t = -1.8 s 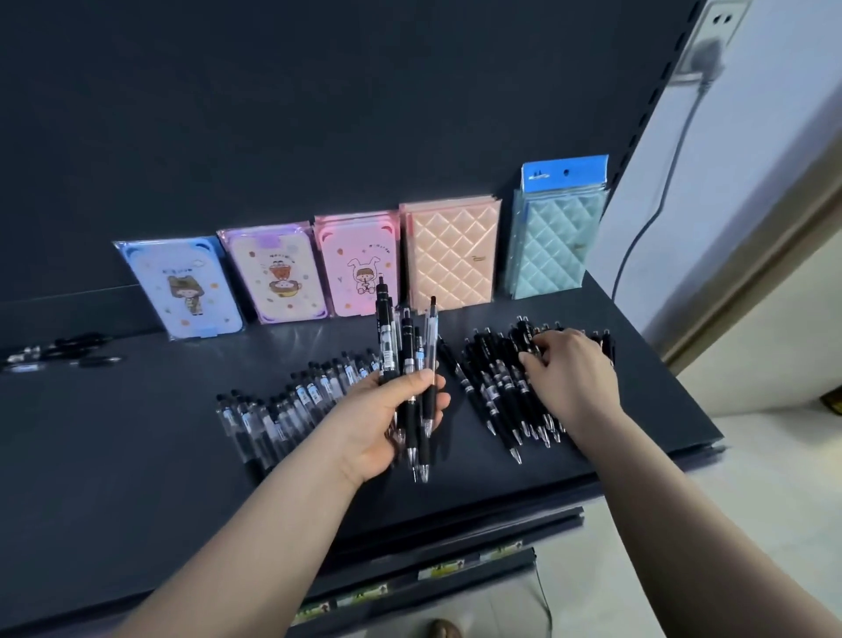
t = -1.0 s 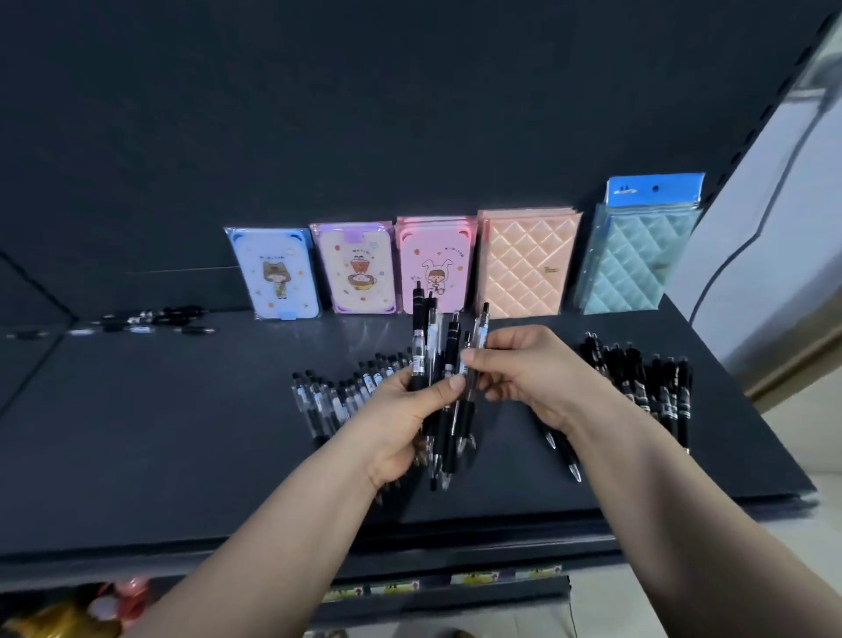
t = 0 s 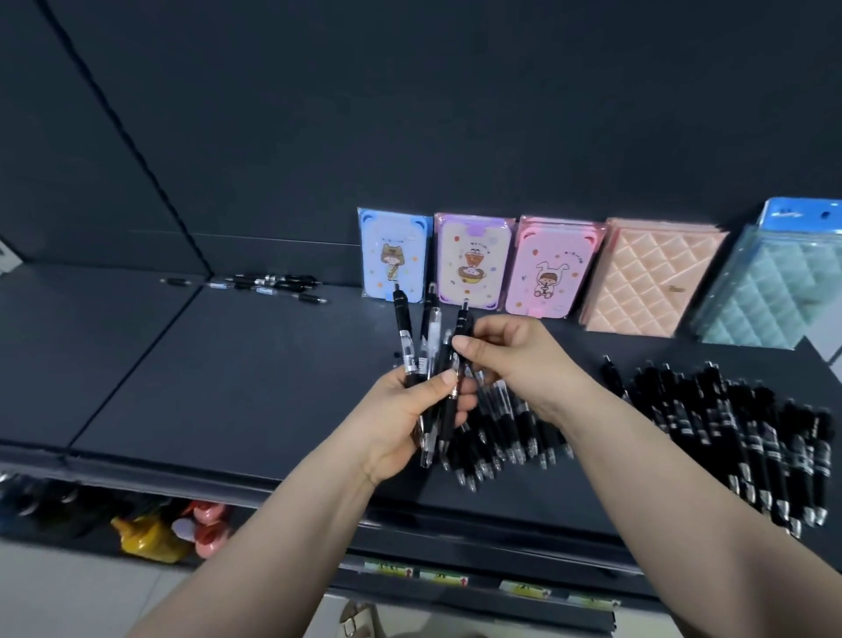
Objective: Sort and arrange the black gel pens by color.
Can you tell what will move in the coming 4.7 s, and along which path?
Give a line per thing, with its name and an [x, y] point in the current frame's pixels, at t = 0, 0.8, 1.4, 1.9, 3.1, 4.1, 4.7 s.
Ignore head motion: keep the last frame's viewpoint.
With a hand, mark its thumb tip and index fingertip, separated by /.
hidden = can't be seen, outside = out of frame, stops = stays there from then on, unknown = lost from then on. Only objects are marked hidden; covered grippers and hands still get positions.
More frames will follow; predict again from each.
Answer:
bunch of mixed gel pens: [425, 368] [588, 392] [620, 384] [580, 328] [594, 371] [583, 385] [788, 456]
black gel pen: [455, 375] [763, 422] hidden hidden hidden hidden hidden
transparent gel pen: hidden hidden hidden [602, 327] [650, 382] hidden hidden
left hand: [455, 375]/[469, 374] [615, 400]/[618, 409] [654, 403]/[657, 396] [614, 344]/[622, 338] [617, 385]/[635, 384] [588, 399]/[600, 420] [633, 393]/[633, 366]
right hand: [452, 340]/[460, 344] [743, 374]/[748, 378] [675, 362]/[673, 364] [711, 419]/[710, 413] [661, 347]/[658, 354] [578, 369]/[577, 372] [773, 425]/[790, 442]

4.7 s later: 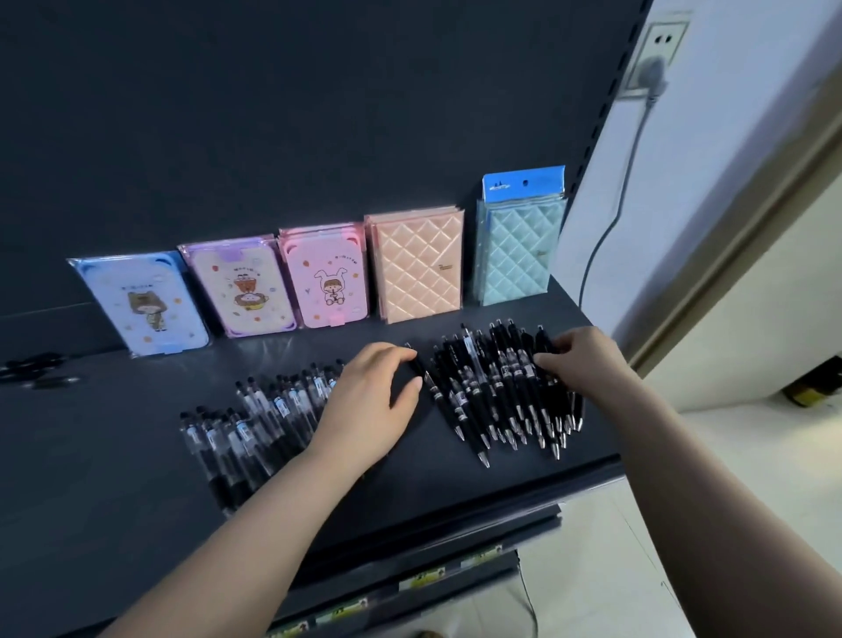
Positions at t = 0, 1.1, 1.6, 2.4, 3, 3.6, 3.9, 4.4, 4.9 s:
small bunch of black and clear gel pens: [29, 367] [29, 367] [29, 367] [34, 386] [0, 431] [218, 371] [250, 363] [222, 359] [191, 395]
transparent gel pen: hidden hidden [2, 389] [27, 449] outside hidden hidden hidden hidden
pair of transparent gel pens: hidden hidden hidden hidden hidden hidden [243, 364] [285, 339] [318, 399]
left hand: [416, 376]/[415, 350] outside outside outside outside [202, 400]/[209, 372] [247, 402]/[231, 358] [248, 378]/[224, 357] [197, 397]/[200, 400]
right hand: [538, 360]/[551, 369] [45, 389]/[68, 329] [12, 397]/[24, 373] [32, 425]/[41, 429] [3, 429]/outside [177, 389]/[182, 381] [220, 384]/[226, 387] [274, 324]/[275, 333] [301, 394]/[317, 378]

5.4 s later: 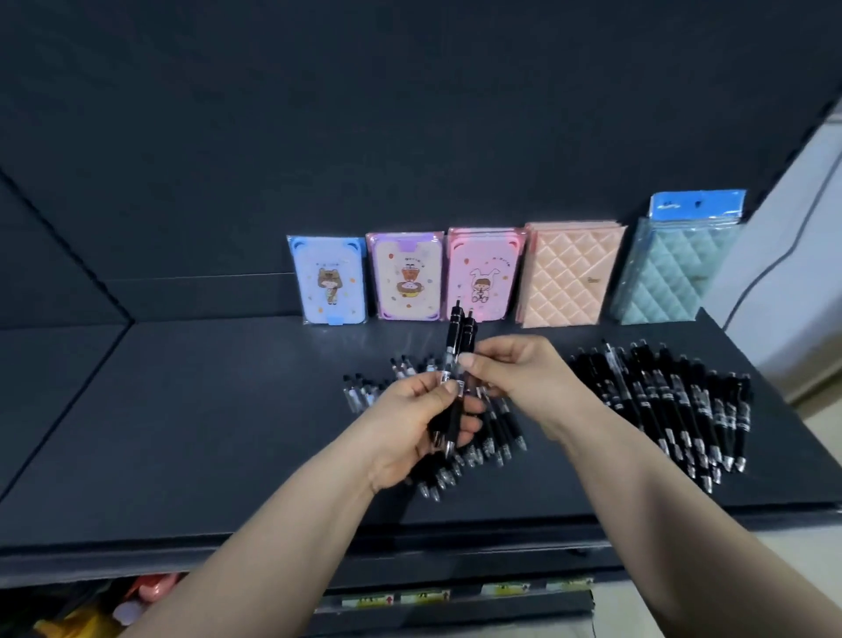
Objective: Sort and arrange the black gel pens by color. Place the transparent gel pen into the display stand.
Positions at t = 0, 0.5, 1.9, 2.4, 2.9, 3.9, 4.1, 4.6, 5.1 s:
small bunch of black and clear gel pens: [455, 375] [693, 360] hidden hidden hidden hidden hidden hidden hidden
bunch of transparent gel pens: [399, 439] [399, 439] [399, 439] [391, 433] [381, 424] [63, 475] outside outside outside
small bunch of transparent gel pens: hidden hidden [493, 400] [480, 396] [496, 384] [119, 411] outside outside outside
left hand: [459, 384]/[476, 388] [590, 382]/[590, 370] [401, 396]/[365, 365] [407, 414]/[362, 375] [384, 413]/[366, 361] [68, 413]/[117, 416] outside outside outside
right hand: [461, 357]/[465, 360] [674, 360]/[685, 361] [509, 381]/[525, 353] [465, 392]/[487, 393] [489, 388]/[486, 388] [98, 399]/[86, 413] outside outside outside

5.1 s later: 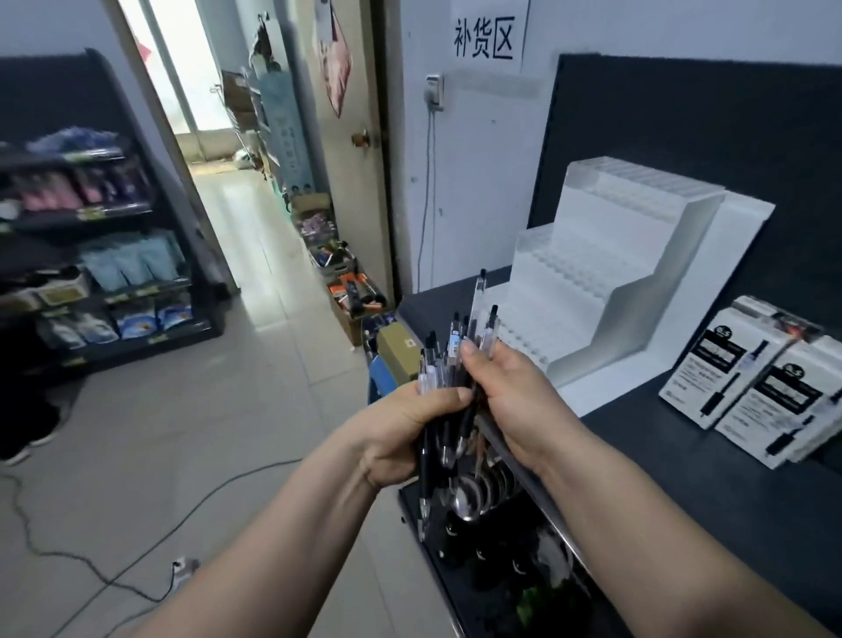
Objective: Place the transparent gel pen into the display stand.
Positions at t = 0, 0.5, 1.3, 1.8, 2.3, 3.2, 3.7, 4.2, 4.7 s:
bunch of transparent gel pens: [438, 414] [399, 266] [469, 229] stops
transparent gel pen: hidden [438, 272] [562, 163] [549, 201] [548, 189] stops
transparent gel pen: hidden [429, 217] [499, 193] [503, 189] [506, 182] [537, 197] [519, 176] [519, 176] hidden
transparent gel pen: hidden hidden hidden hidden hidden [490, 212] [499, 202] [533, 165] [536, 201]
left hand: [472, 400]/[482, 401] [427, 273]/[434, 274] [489, 233]/[490, 231] [488, 228]/[485, 232] [483, 225]/[485, 230] [492, 223]/[488, 224] [490, 216]/[496, 219] stops
right hand: [460, 341]/[441, 355] [452, 244]/[451, 249] [572, 151]/[568, 148] [559, 189]/[560, 194] [520, 180]/[521, 185] [556, 200]/[548, 195] [501, 194]/[506, 201] [548, 151]/[547, 157] [545, 193]/[540, 206]

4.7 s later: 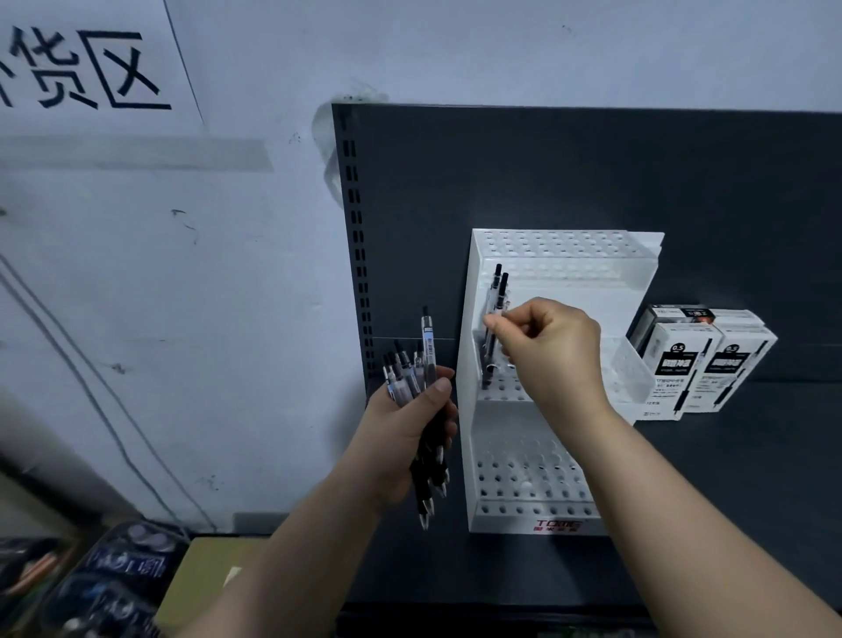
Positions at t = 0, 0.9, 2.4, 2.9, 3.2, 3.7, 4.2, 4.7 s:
bunch of transparent gel pens: [422, 421] [434, 444] [426, 436] [437, 454] [449, 460] [446, 440] [439, 447] [473, 464]
transparent gel pen: [430, 368] [503, 356] [497, 348] stops
transparent gel pen: hidden hidden [569, 268] [510, 310] stops
transparent gel pen: hidden hidden hidden [452, 421] [478, 407] [554, 300] [513, 327] [520, 328]
left hand: [447, 384]/[455, 379] [468, 401]/[477, 404] [447, 371]/[457, 388] [455, 404]/[480, 401] [487, 412]/[504, 405] [473, 384]/[492, 383] [457, 403]/[484, 397] [511, 423]/[537, 427]
right hand: [492, 314]/[502, 335] [510, 310]/[530, 319] [588, 235]/[587, 213] [509, 293]/[510, 297] [481, 370]/[488, 379] [562, 271]/[570, 266] [517, 306]/[515, 308] [498, 377]/[505, 386]

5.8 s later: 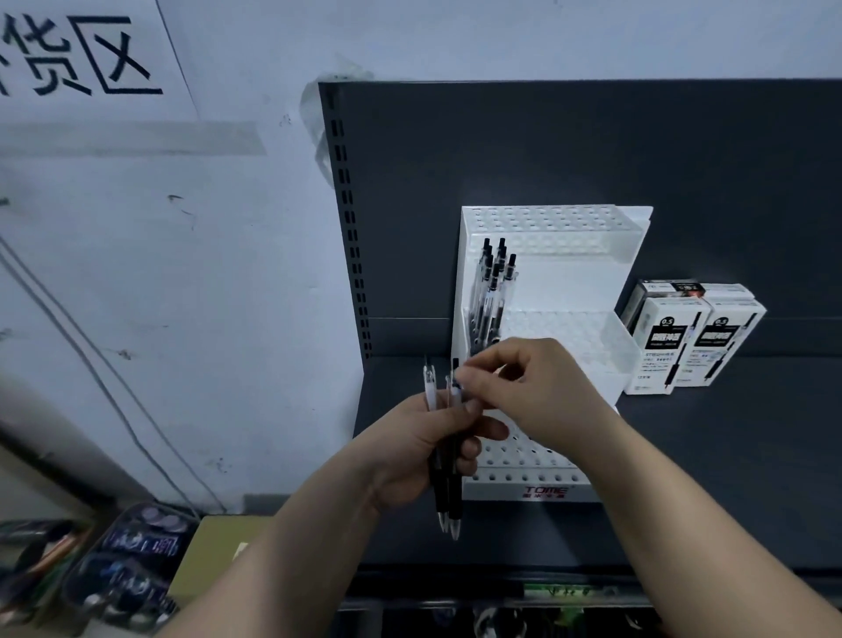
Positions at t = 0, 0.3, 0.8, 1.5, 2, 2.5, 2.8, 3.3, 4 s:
bunch of transparent gel pens: [441, 445] [443, 442] [421, 423] hidden hidden hidden hidden hidden hidden
transparent gel pen: [455, 434] [481, 397] [520, 285] [501, 314] [501, 314] [501, 314] [501, 314] hidden hidden
transparent gel pen: hidden hidden hidden [478, 428] [528, 265] [511, 291] [511, 291] hidden hidden
left hand: [487, 406]/[503, 408] [488, 405]/[515, 410] [445, 359]/[447, 390] [491, 399]/[517, 406] [471, 366]/[461, 333] [479, 375]/[471, 334] [650, 450]/[636, 387] outside outside
right hand: [457, 372]/[463, 380] [485, 348]/[488, 357] [527, 255]/[528, 243] [476, 371]/[478, 377] [528, 243]/[529, 239] [547, 314]/[559, 285] [696, 424]/[731, 360] outside outside

